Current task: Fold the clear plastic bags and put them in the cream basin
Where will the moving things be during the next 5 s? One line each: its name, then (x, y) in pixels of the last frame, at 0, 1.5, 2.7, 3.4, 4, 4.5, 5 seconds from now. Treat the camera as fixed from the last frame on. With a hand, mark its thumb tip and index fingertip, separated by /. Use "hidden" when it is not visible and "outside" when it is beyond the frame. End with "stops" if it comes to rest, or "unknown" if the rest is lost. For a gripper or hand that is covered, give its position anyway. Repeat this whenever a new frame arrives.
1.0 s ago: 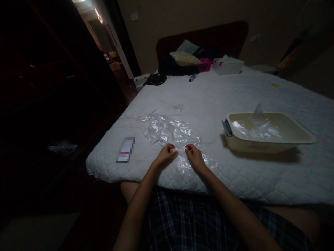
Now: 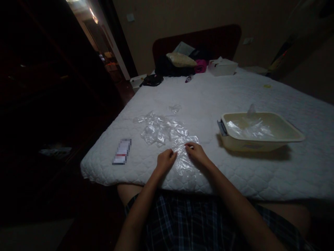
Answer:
clear plastic bag: (186, 163) (192, 151) (192, 154) (187, 157) (185, 158) (188, 156) (187, 154)
left hand: (176, 153)/(174, 156) (199, 154)/(200, 156) (185, 154)/(188, 151) (168, 154)/(169, 153) (169, 155)/(170, 154) (169, 155)/(170, 154) (174, 161)/(177, 158)
right hand: (187, 146)/(185, 146) (211, 149)/(208, 149) (206, 159)/(204, 158) (206, 157)/(202, 158) (196, 159)/(193, 158) (177, 187)/(178, 188) (180, 168)/(178, 169)

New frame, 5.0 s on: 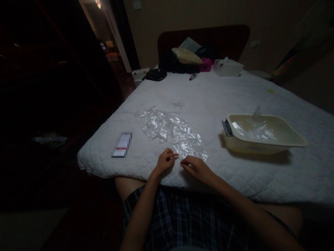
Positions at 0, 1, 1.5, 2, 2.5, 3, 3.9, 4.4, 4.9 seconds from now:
left hand: (175, 158)/(179, 155) (179, 159)/(178, 160) (178, 159)/(178, 160) (178, 158)/(178, 160) (179, 161)/(180, 158) (184, 167)/(189, 162) (185, 166)/(189, 161) (184, 166)/(189, 159) (188, 168)/(193, 163)
right hand: (183, 166)/(181, 167) (193, 148)/(193, 146) (195, 148)/(193, 148) (192, 185)/(188, 184) (195, 180)/(189, 178) (199, 156)/(195, 150) (195, 153)/(194, 152) (206, 160)/(202, 156) (211, 179)/(204, 178)

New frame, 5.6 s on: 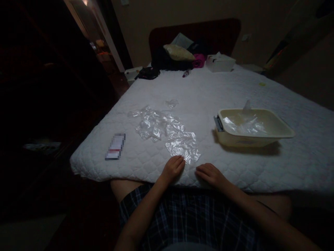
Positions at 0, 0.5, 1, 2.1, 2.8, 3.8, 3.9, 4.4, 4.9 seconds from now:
right hand: (201, 175)/(195, 173) (202, 174)/(195, 172) (200, 177)/(193, 176) (191, 152)/(190, 151) (190, 151)/(189, 152) (193, 165)/(190, 165) (194, 167)/(191, 166) (198, 170)/(195, 167) (197, 142)/(198, 145)

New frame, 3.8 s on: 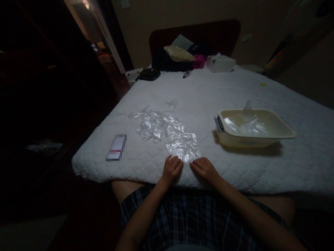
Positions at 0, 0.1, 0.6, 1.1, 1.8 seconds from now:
right hand: (194, 166)/(190, 165) (194, 168)/(191, 167) (198, 171)/(196, 168) (198, 143)/(198, 146) (197, 144)/(196, 144)

